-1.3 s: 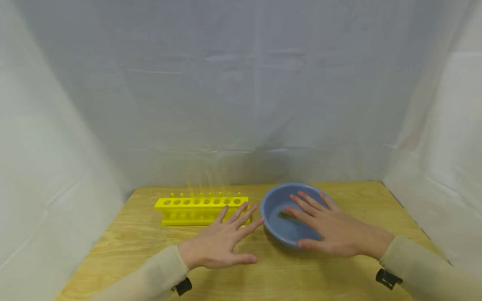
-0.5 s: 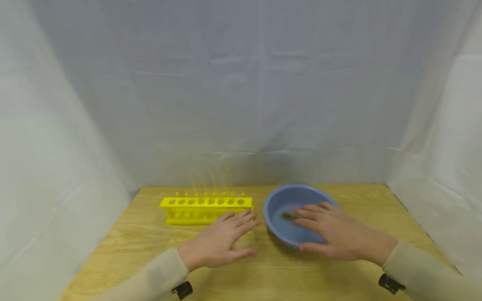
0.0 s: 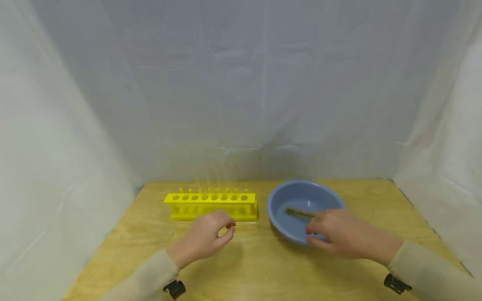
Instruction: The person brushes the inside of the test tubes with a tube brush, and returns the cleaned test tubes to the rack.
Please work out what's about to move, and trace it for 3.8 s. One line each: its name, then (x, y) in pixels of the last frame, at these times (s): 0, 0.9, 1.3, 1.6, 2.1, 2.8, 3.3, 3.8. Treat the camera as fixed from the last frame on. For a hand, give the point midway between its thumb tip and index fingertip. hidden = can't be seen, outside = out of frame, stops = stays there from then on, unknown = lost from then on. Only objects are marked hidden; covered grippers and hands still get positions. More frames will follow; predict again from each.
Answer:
clear glass test tube: (198, 183) (198, 183) (198, 183) (199, 183) (199, 182) (194, 174) (190, 168) (205, 182)
left hand: (230, 226) (192, 184) (196, 177) (200, 176) (202, 177) (190, 163) (188, 160) (204, 171)
right hand: (299, 236) (308, 242) (312, 243) (314, 243) (315, 241) (319, 239) (320, 237) (326, 233)

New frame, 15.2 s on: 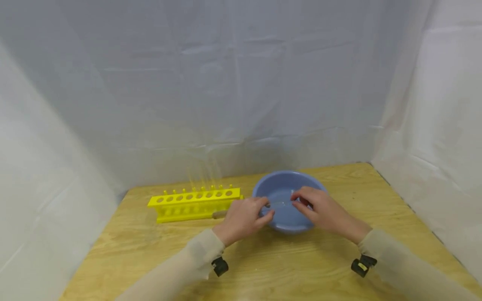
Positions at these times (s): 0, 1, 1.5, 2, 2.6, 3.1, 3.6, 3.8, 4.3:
left hand: (264, 208) (268, 209) (269, 209) (270, 208) (272, 207) (268, 207) (269, 209) (271, 210) (273, 212)
right hand: (283, 202) (291, 205) (290, 210) (294, 205) (294, 201) (289, 203) (291, 204) (293, 208) (295, 210)

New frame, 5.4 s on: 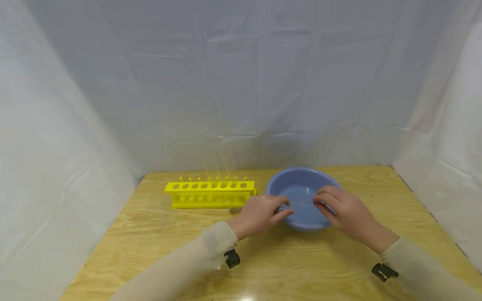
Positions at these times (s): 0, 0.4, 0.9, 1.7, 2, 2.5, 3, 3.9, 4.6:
right hand: (305, 202) (307, 206) (310, 208) (308, 205) (311, 209) (308, 213) (314, 208) stops

